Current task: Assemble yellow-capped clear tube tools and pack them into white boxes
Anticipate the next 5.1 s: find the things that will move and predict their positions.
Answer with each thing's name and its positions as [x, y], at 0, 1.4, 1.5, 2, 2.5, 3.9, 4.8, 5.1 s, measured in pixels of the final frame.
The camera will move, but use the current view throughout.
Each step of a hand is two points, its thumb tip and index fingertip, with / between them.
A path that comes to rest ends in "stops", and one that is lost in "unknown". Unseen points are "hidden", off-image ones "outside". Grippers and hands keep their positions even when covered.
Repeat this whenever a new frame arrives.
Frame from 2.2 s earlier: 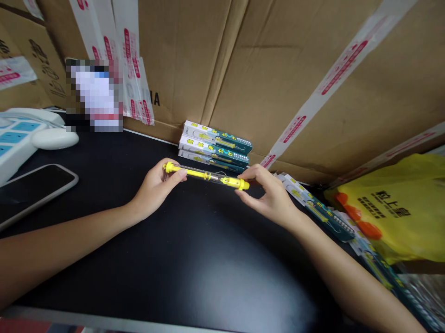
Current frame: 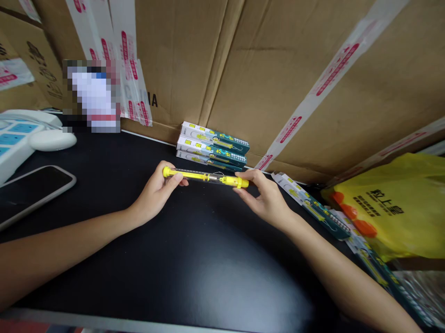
right hand: [235, 191]/[236, 181] [235, 193]/[237, 181] [234, 191]/[237, 181] [233, 189]/[234, 180] [232, 191]/[235, 184] stops

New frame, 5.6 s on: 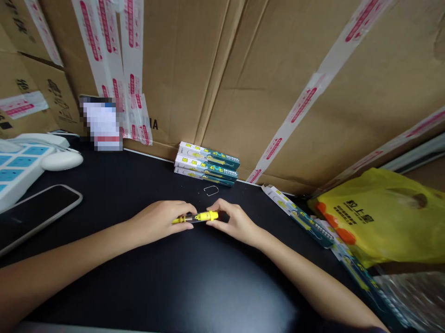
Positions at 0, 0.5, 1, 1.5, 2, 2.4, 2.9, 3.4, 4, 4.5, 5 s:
yellow-capped clear tube spring scale: [184, 219] [184, 221] [176, 209] [172, 220] [174, 227] [174, 236] [171, 242] [167, 237] [171, 239] [168, 239] [170, 235]
metal wire loop handle: [211, 191] [211, 191] [211, 191] [206, 192] [201, 209] [201, 210] [201, 214] [201, 205] [203, 196] [206, 196] [207, 194]
left hand: [192, 225]/[197, 218] [192, 226]/[195, 220] [191, 211]/[187, 205] [191, 199]/[190, 198] [194, 205]/[193, 207] [196, 211]/[193, 216] [197, 216]/[192, 222] [195, 206]/[187, 214] [193, 202]/[193, 214] [192, 201]/[201, 211] [193, 200]/[189, 223]
right hand: [208, 222]/[210, 214] [209, 227]/[210, 215] [216, 204]/[208, 192] [212, 194]/[211, 195] [203, 206]/[202, 209] [201, 209]/[199, 210] [198, 212]/[197, 213] [195, 214]/[195, 207] [196, 207]/[202, 205] [197, 209]/[201, 204] [198, 206]/[203, 199]

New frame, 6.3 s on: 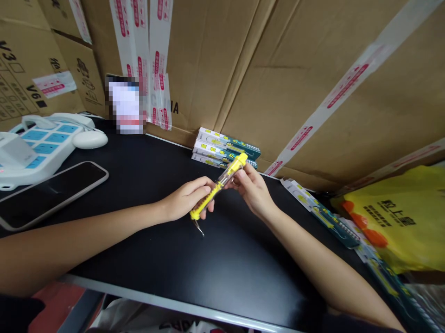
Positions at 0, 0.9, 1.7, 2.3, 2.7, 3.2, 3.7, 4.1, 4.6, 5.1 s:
yellow-capped clear tube spring scale: [219, 186] [230, 185] [235, 185] [239, 186] [241, 182] [242, 183] [244, 180] [247, 177] [253, 175] [254, 179]
metal wire loop handle: [230, 172] [241, 172] [245, 173] [248, 171] [255, 169] [257, 169] [261, 167] [265, 166] [270, 164] [270, 167]
left hand: [215, 187]/[216, 193] [223, 210]/[223, 206] [224, 211]/[227, 208] [227, 218]/[231, 209] [225, 216]/[225, 207] [227, 217]/[234, 211] [224, 210]/[223, 199] [220, 212]/[223, 193] [230, 206]/[224, 187] [226, 214]/[230, 195]
right hand: [238, 172]/[231, 170] [244, 164]/[234, 167] [257, 159]/[236, 166] [256, 159]/[245, 168] [240, 172]/[244, 165] [240, 173]/[242, 164] [243, 168]/[249, 165] [247, 163]/[255, 163] [254, 164]/[259, 161] [257, 160]/[259, 164]

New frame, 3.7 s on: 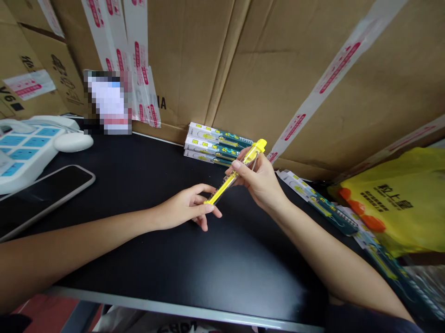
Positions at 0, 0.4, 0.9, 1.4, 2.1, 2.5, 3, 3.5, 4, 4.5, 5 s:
yellow-capped clear tube spring scale: [236, 174] [239, 170] [244, 168] [246, 172] [237, 172] [236, 173] [236, 175] [238, 172] [237, 167] [244, 171] [234, 173]
metal wire loop handle: [252, 159] [256, 158] [262, 155] [262, 158] [249, 163] [249, 164] [248, 166] [253, 164] [252, 157] [255, 157] [246, 165]
left hand: [217, 207]/[217, 196] [214, 209]/[216, 189] [223, 202]/[217, 183] [220, 211]/[223, 191] [216, 206]/[218, 190] [215, 202]/[216, 185] [214, 210]/[215, 186] [210, 204]/[215, 186] [214, 199]/[212, 186] [218, 208]/[218, 190] [215, 207]/[212, 198]
right hand: [233, 162]/[240, 158] [237, 156]/[247, 156] [243, 156]/[249, 153] [247, 152]/[251, 157] [251, 151]/[240, 151] [251, 155]/[238, 151] [250, 151]/[234, 157] [256, 149]/[245, 156] [243, 163]/[240, 151] [250, 150]/[254, 155] [245, 155]/[240, 158]

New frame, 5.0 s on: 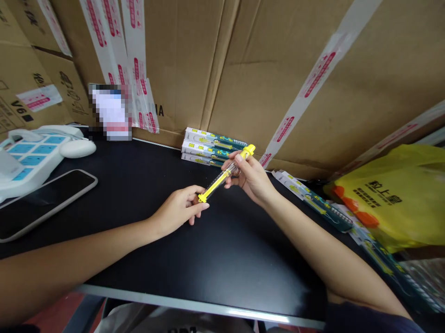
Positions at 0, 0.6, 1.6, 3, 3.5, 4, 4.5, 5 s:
yellow-capped clear tube spring scale: [227, 173] [228, 179] [237, 169] [230, 170] [245, 163] [236, 171] [204, 193] [189, 189]
metal wire loop handle: [238, 165] [238, 168] [253, 158] [239, 160] [258, 153] [245, 159] [212, 188] [205, 186]
white and teal box: [312, 201] [312, 201] [312, 201] [312, 201] [312, 201] [312, 201] [312, 201] [303, 193]
left hand: [210, 206]/[208, 197] [211, 209]/[203, 213] [210, 200]/[211, 186] [209, 206]/[210, 193] [209, 203]/[212, 185] [210, 208]/[213, 188] [207, 197]/[207, 198] [201, 191]/[195, 196]
right hand: [235, 155]/[232, 159] [229, 161]/[236, 166] [243, 149]/[248, 155] [239, 153]/[234, 157] [258, 139]/[253, 148] [250, 145]/[246, 154] [207, 181]/[207, 180] [276, 185]/[284, 181]

